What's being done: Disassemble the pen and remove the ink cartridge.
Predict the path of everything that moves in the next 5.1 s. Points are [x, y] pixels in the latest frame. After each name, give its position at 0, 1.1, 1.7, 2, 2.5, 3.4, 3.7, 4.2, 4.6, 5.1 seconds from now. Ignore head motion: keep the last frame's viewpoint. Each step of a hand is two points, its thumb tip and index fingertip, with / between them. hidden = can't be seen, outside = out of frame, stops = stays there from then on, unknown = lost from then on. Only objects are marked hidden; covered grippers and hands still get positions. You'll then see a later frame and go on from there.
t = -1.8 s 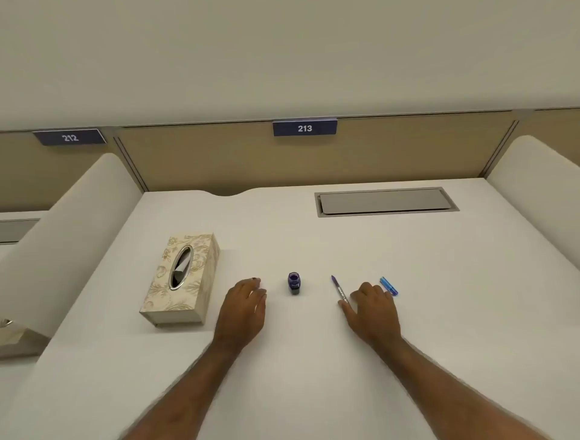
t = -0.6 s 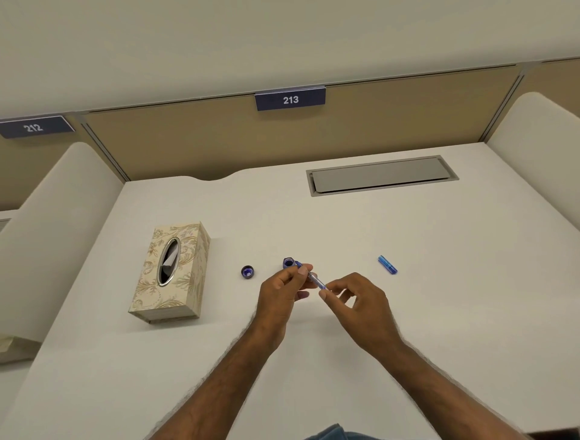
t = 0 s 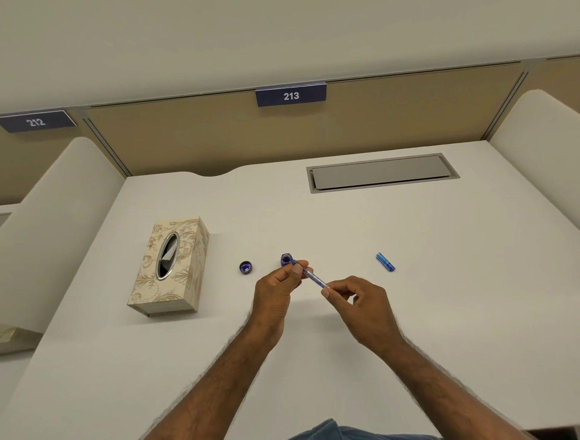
blue pen nib section with red-ended ink cartridge: [301, 268] [297, 269] [295, 273] [294, 274] [295, 277] [298, 281] [298, 282] [299, 280] stops
silver-blue pen barrel: [318, 281] [317, 285] [317, 291] [315, 290] [318, 295] [317, 297] [318, 298] [322, 299] stops
left hand: [297, 267]/[306, 265] [294, 268]/[301, 265] [292, 272]/[300, 269] [291, 272]/[299, 270] [291, 274]/[298, 272] [293, 277]/[302, 277] stops
right hand: [327, 290]/[326, 291] [326, 297]/[325, 290] [330, 291]/[319, 299] [325, 300]/[321, 296] [329, 297]/[320, 298] [328, 302]/[320, 302] [329, 301]/[320, 302] [334, 300]/[321, 302] [332, 299]/[323, 299] [329, 310]/[327, 299]

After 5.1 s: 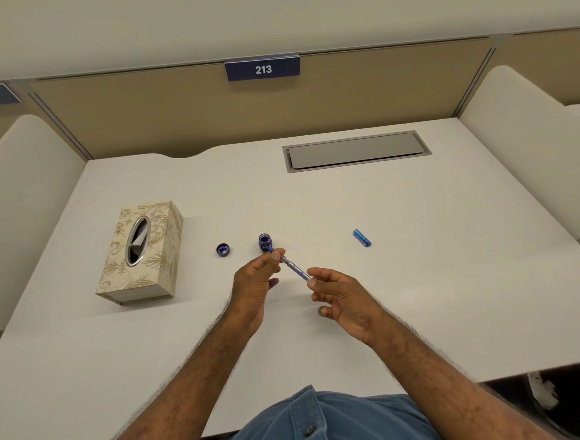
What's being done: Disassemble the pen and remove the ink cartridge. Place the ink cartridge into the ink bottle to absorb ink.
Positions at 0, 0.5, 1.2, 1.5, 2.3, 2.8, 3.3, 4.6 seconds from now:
blue pen nib section with red-ended ink cartridge: [279, 256] [281, 258] [274, 261] [274, 262] [276, 260] [290, 262] [292, 243] [265, 225]
silver-blue pen barrel: [301, 273] [310, 282] [337, 250] [334, 248] stops
left hand: [275, 253]/[282, 252] [267, 251]/[275, 251] [258, 254]/[266, 254] [259, 255]/[267, 255] [261, 256]/[268, 255] [272, 260]/[279, 257] [267, 271]/[271, 263] [257, 229]/[264, 230]
right hand: [308, 286]/[305, 275] [321, 291]/[317, 286] [345, 257]/[342, 255] [340, 256]/[339, 256] [330, 259]/[333, 248] [304, 272]/[303, 263] [308, 246]/[305, 244] [270, 219]/[263, 216]

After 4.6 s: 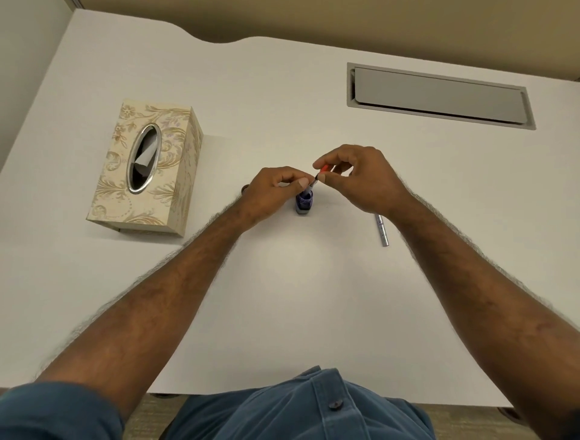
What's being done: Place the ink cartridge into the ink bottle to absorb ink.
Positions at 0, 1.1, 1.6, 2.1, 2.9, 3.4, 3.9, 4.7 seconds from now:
right hand: [324, 175]/[316, 168] [316, 166]/[314, 166] [316, 165]/[317, 167] [314, 165]/[316, 168] [315, 166]/[313, 164] [314, 169]/[313, 168] [314, 168]/[316, 170] [317, 164]/[313, 161]

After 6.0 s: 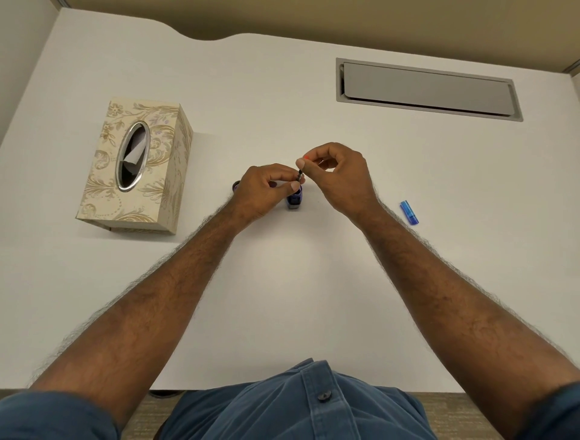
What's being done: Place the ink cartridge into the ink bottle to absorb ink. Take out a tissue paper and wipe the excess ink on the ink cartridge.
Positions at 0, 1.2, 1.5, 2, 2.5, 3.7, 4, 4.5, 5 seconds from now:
blue pen nib section with red-ended ink cartridge: [299, 175] [300, 174] [300, 174] [300, 174] [303, 173] [309, 177] [315, 176] [324, 181] [321, 187]
left hand: [294, 184]/[299, 181] [294, 184]/[299, 180] [294, 182]/[299, 179] [294, 184]/[301, 180] [286, 168]/[297, 167] [269, 173]/[281, 174] [267, 172]/[277, 182] [316, 197]/[321, 201] [319, 188]/[322, 193]
right hand: [304, 162]/[307, 160] [305, 159]/[306, 160] [306, 160]/[305, 157] [307, 161]/[306, 161] [310, 160]/[309, 160] [319, 163]/[317, 161] [333, 163]/[332, 159] [350, 179]/[348, 176] [340, 196]/[336, 196]

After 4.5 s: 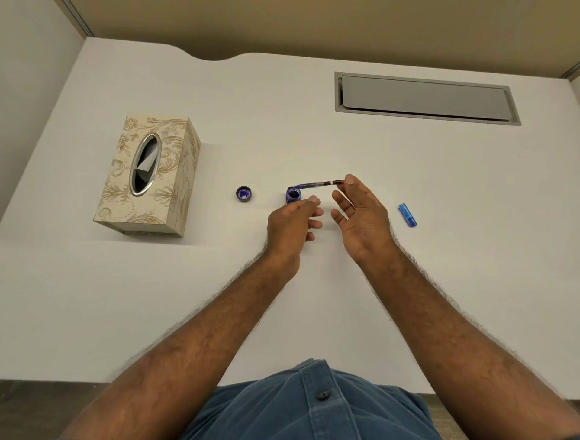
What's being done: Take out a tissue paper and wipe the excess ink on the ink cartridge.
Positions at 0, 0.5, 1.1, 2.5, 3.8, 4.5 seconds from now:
blue pen nib section with red-ended ink cartridge: [321, 184] [318, 189] [316, 202] [298, 187] [294, 186] [310, 194]
white tissue paper: [148, 162] [148, 162] [148, 162] hidden [141, 156] [127, 128]
left hand: [313, 199]/[318, 203] [316, 191]/[318, 196] [316, 195]/[314, 202] [181, 163]/[184, 161] [122, 159]/[129, 151] [83, 105]/[92, 104]
right hand: [345, 182]/[344, 179] [337, 198]/[333, 198] [330, 207]/[325, 201] [301, 193]/[295, 194] [296, 191]/[291, 191] [314, 199]/[307, 198]

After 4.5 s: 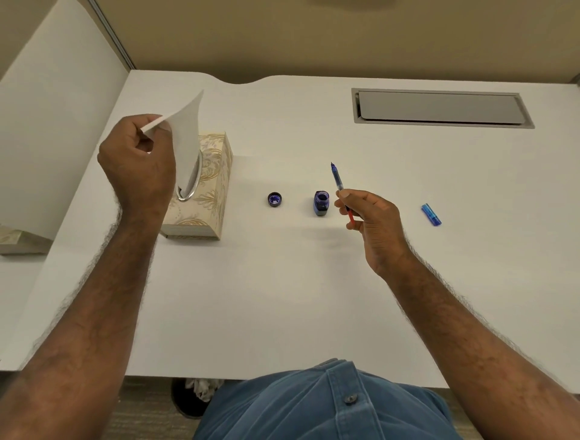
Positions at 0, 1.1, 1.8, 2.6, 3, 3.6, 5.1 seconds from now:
blue pen nib section with red-ended ink cartridge: [342, 192] [373, 203] [367, 205] [364, 208] [368, 208] [349, 208] [352, 223]
white tissue paper: [184, 138] [279, 232] [289, 250] [295, 239] [291, 237] [306, 206] [346, 187]
left hand: [155, 118]/[159, 119] [254, 227]/[251, 222] [282, 269]/[275, 259] [287, 260]/[284, 258] [273, 257]/[278, 238] [297, 216]/[301, 205] [333, 192]/[341, 193]
right hand: [346, 196]/[340, 196] [377, 206]/[371, 208] [369, 208]/[363, 211] [368, 210]/[362, 212] [370, 209]/[364, 212] [352, 212]/[350, 214] [350, 217]/[348, 219]

